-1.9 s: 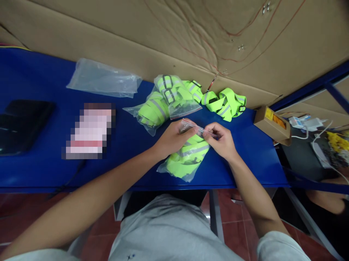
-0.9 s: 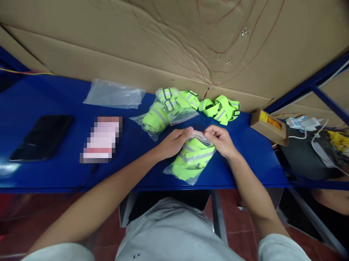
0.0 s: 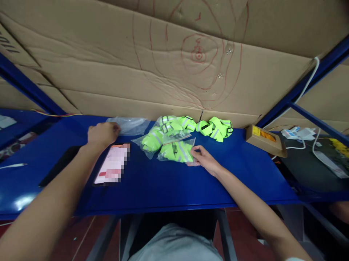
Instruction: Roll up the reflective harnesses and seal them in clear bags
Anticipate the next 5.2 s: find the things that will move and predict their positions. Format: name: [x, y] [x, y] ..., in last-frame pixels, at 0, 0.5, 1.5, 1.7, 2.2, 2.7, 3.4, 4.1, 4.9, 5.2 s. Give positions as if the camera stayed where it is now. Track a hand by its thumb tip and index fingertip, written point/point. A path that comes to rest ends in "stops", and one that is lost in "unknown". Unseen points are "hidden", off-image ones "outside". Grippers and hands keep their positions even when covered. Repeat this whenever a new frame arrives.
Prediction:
clear zip bag with rolled harness: [177, 152] [173, 145] stops
empty clear zip bag: [129, 125] [144, 113] [176, 172] [176, 172] [171, 181] [173, 182] [169, 189] [154, 136] [137, 147] [137, 147]
neon reflective harness: [187, 123] [183, 124] [220, 135] [223, 139] [216, 146] [216, 146] [216, 146] [219, 143] [193, 177] [189, 176]
left hand: [127, 125]/[120, 131] [134, 124]/[132, 124] [169, 186]/[172, 184] [169, 186]/[172, 183] [162, 197]/[166, 176] [168, 210]/[166, 196] [184, 202]/[190, 185] [186, 142]/[189, 131] [194, 148]/[187, 143] [192, 146]/[185, 138]
right hand: [188, 148]/[192, 151] [189, 131]/[184, 120] [225, 132]/[225, 134] [234, 140]/[243, 128] [182, 198]/[175, 175] [191, 209]/[184, 201] [195, 189]/[199, 188] [228, 143]/[223, 135] [214, 152]/[208, 142] [190, 163]/[195, 141]

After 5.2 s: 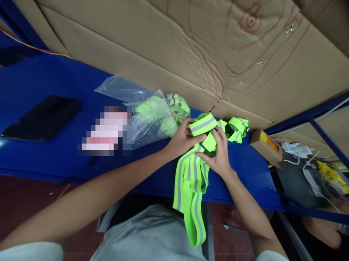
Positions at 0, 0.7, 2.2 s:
empty clear zip bag: [148, 121] [161, 108] [188, 95]
neon reflective harness: [195, 167] [203, 152] [190, 173]
left hand: [208, 136]/[199, 125] [165, 127]/[164, 125] [199, 147]/[206, 140]
right hand: [196, 153]/[211, 131] [220, 136]/[219, 134] [216, 143]/[219, 159]

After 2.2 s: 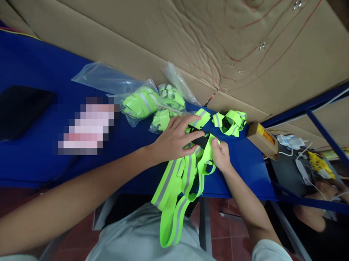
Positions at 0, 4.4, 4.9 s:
neon reflective harness: [185, 170] [166, 153] [168, 148]
right hand: [213, 138]/[216, 154] [312, 169]/[300, 171] [319, 174]/[330, 170]

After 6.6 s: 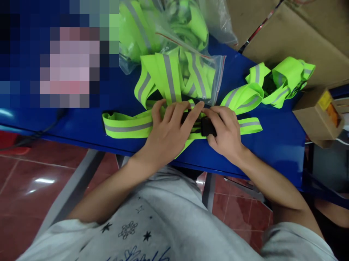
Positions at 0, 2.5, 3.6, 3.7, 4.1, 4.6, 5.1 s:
neon reflective harness: [185, 118] [210, 151] [211, 144] [210, 148] [203, 151] [199, 155] [209, 148]
left hand: [185, 126]/[201, 104] [250, 166]/[235, 137] [245, 83]/[242, 80] [241, 87]/[233, 84] [237, 109]/[236, 102] [228, 106]/[235, 108] [227, 118]/[234, 117]
right hand: [211, 131]/[200, 110] [213, 154]/[205, 149] [244, 0]/outside [214, 27]/[219, 9] [222, 75]/[214, 57] [219, 86]/[216, 67] [224, 97]/[217, 79]

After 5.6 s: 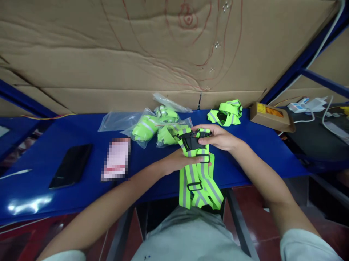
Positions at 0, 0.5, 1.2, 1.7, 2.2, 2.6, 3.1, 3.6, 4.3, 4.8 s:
neon reflective harness: [196, 170] [190, 172] [190, 165] [196, 170] [195, 167] [189, 166] [187, 155] [179, 159] [183, 162] [186, 163]
left hand: [208, 159]/[209, 152] [201, 160]/[205, 155] [196, 164]/[202, 165] [200, 170]/[205, 159] [198, 159]/[203, 154] [197, 153]/[199, 143] [199, 151]/[204, 153] [190, 154]/[204, 155] [188, 141]/[195, 141] [195, 147]/[201, 148]
right hand: [197, 144]/[190, 132] [190, 143]/[185, 133] [192, 161]/[185, 157] [193, 147]/[187, 140] [196, 141]/[194, 142] [182, 137]/[181, 135] [180, 127]/[179, 124] [199, 143]/[179, 136] [193, 157]/[181, 139] [194, 148]/[190, 141]

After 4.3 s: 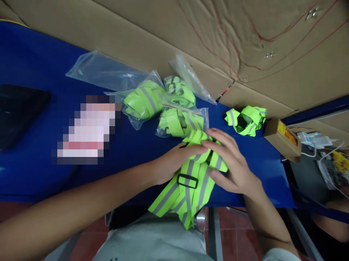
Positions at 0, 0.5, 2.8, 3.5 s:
neon reflective harness: [193, 174] [194, 174] [207, 172] [210, 162]
left hand: [212, 150]/[213, 147] [217, 161]/[218, 159] [212, 168]/[207, 159] [208, 163]/[206, 162]
right hand: [209, 172]/[204, 144] [211, 158]/[205, 142] [207, 159]/[202, 151] [212, 154]/[214, 135]

